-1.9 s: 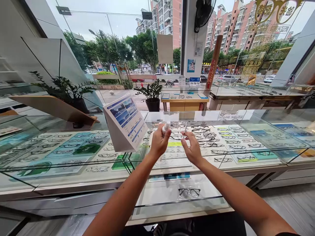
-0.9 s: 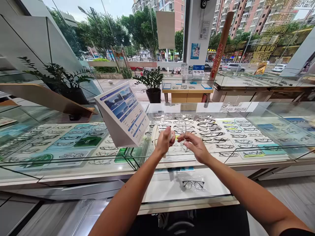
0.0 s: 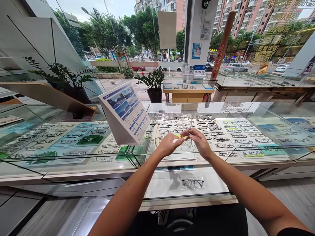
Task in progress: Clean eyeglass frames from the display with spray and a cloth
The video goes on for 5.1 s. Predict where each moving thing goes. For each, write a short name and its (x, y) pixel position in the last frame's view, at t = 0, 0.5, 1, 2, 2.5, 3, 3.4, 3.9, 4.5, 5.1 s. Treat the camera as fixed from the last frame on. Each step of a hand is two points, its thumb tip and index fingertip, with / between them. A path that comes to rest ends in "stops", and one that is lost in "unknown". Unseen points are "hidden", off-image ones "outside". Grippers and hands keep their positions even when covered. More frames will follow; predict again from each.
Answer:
small white spray bottle: (176, 140) (175, 141) (159, 133) (137, 123) (136, 124) stops
beige cleaning cloth: (156, 134) (156, 134) (156, 134) (156, 134) (156, 134) (156, 134) (158, 143) (163, 134) (179, 145) (182, 147)
right hand: (189, 135)/(183, 135) (188, 137)/(183, 136) (190, 135)/(185, 134) (190, 136)/(186, 134) (190, 135)/(186, 134) (190, 136)/(185, 134) (189, 136)/(185, 135) (190, 134)/(186, 132) (193, 130)/(188, 127) (191, 130)/(185, 129)

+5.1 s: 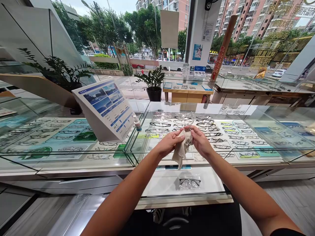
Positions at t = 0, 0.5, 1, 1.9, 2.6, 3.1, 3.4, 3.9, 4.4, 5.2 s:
right hand: (190, 130)/(185, 129) (188, 133)/(183, 131) (188, 132)/(184, 130) (187, 133)/(181, 132) (186, 134)/(181, 130) (187, 132)/(180, 129) (186, 135)/(179, 131) (189, 130)/(185, 131) (187, 134)/(184, 134) (188, 133)/(185, 133)

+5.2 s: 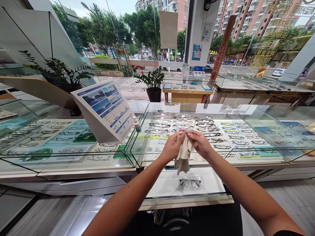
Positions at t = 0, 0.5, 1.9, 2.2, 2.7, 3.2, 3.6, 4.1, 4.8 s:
beige cleaning cloth: (184, 151) (185, 150) (176, 143) (174, 139) (175, 143) (177, 140) (178, 144) (178, 149) (165, 131)
left hand: (187, 134)/(189, 136) (191, 139)/(189, 138) (172, 123)/(177, 131) (180, 129)/(178, 132) (184, 133)/(180, 136) (186, 138)/(181, 136) (184, 135)/(181, 136) (178, 127)/(178, 136) (175, 130)/(169, 133)
right hand: (187, 134)/(185, 134) (188, 134)/(184, 134) (183, 138)/(181, 139) (182, 140)/(179, 142) (181, 142)/(178, 143) (183, 142)/(182, 144) (185, 140)/(184, 143) (184, 141)/(183, 144) (192, 132)/(190, 135)

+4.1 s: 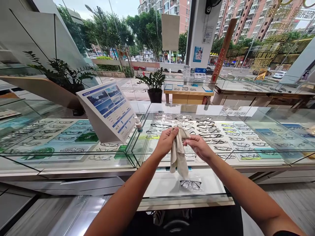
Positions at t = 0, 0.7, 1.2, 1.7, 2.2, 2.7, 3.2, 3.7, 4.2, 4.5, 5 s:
clear-framed eyeglasses: (184, 136) (184, 128) (186, 129) (185, 127) (184, 127) (185, 123) (191, 75) (191, 85) stops
beige cleaning cloth: (179, 149) (167, 131) (167, 133) (167, 134) (165, 133) (165, 129) (154, 91) (149, 97) (150, 95) (152, 95) (154, 95)
left hand: (179, 127)/(179, 137) (177, 130)/(170, 133) (187, 138)/(183, 123) (182, 134)/(173, 122) (181, 133)/(169, 123) (183, 129)/(169, 119) (187, 87)/(160, 66) (185, 98)/(161, 75) (182, 96)/(163, 77) (181, 94)/(164, 79) (184, 96)/(165, 82)
right hand: (185, 142)/(184, 144) (193, 132)/(191, 136) (191, 136)/(190, 142) (189, 142)/(198, 126) (191, 135)/(198, 124) (193, 131)/(201, 118) (205, 91)/(221, 68) (204, 104)/(222, 80) (207, 100)/(220, 78) stops

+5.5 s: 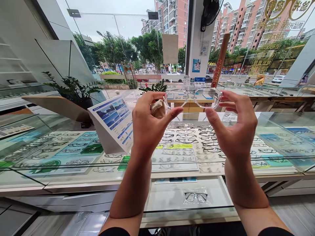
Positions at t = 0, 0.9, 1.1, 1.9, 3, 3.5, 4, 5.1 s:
clear-framed eyeglasses: (192, 98) (189, 96) (188, 94) (189, 94) (187, 93) (190, 97) (194, 100) (188, 108)
beige cleaning cloth: (158, 109) (155, 109) (154, 106) (161, 107) (161, 109) (163, 112) (166, 110) (174, 117)
left hand: (184, 109)/(168, 97) (182, 108)/(167, 91) (180, 105)/(166, 86) (182, 103)/(166, 86) (179, 102)/(164, 85) (182, 106)/(161, 88) (186, 107)/(170, 90) (192, 119)/(185, 98)
right hand: (206, 111)/(219, 91) (204, 111)/(211, 95) (202, 109)/(213, 92) (200, 108)/(211, 90) (210, 106)/(212, 89) (219, 101)/(216, 93) (222, 97)/(216, 95) (194, 112)/(195, 115)

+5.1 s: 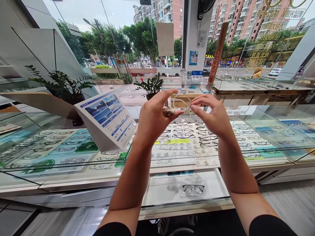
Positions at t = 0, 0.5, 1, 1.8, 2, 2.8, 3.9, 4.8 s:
clear-framed eyeglasses: (183, 103) (184, 107) (186, 112) (179, 99) (182, 103) hidden hidden hidden
beige cleaning cloth: (168, 113) (162, 120) (163, 122) (165, 128) (164, 129) (183, 135) (183, 131) (170, 151)
left hand: (188, 114)/(179, 92) (185, 116)/(174, 97) (183, 116)/(172, 102) (186, 101)/(179, 106) (184, 105)/(180, 108) (181, 139)/(182, 139) (182, 136)/(182, 135) (180, 134)/(176, 136)
right hand: (190, 106)/(190, 110) (187, 108)/(188, 110) (187, 109)/(187, 112) (181, 107)/(175, 103) (189, 110)/(188, 114) (213, 116)/(218, 125) (204, 116)/(211, 127) (191, 125)/(198, 137)

